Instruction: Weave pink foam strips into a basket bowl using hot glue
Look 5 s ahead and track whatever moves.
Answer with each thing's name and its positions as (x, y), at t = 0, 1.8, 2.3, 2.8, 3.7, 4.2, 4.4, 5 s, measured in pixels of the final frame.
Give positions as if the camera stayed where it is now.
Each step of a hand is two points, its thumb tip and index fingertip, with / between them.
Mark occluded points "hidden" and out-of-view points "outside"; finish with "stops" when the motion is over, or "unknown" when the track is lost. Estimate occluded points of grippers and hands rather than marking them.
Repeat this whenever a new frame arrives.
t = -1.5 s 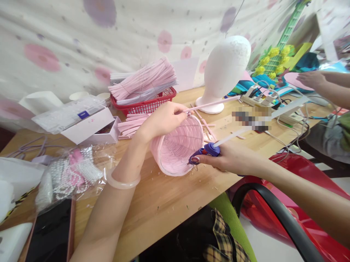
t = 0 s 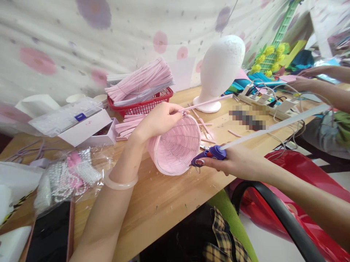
pink woven basket bowl: (175, 143) (163, 143) (169, 151) (173, 146) (176, 147) stops
blue hot glue gun: (211, 154) (247, 131) stops
long pink foam strip: (207, 103) (174, 95) (187, 102) (213, 111) (197, 122) (198, 125) (198, 126) (218, 146)
left hand: (183, 114)/(191, 115) (164, 110)/(168, 113) (177, 110)/(182, 115) (174, 111)/(179, 108) (174, 116)/(187, 113) stops
right hand: (197, 161)/(211, 167) (261, 157)/(263, 161) (173, 103)/(168, 110) (248, 125)/(238, 129) (180, 145)/(181, 147) (178, 145)/(180, 148) (176, 144)/(180, 149) (172, 147)/(177, 147)

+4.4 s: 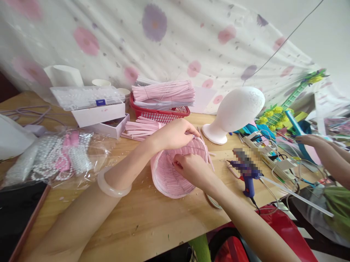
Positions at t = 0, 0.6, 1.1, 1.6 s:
long pink foam strip: (208, 154) (223, 182) (224, 183) (234, 187)
right hand: (177, 162)/(179, 167) (171, 163)/(176, 165) (174, 161)/(174, 167) (186, 168)/(180, 168)

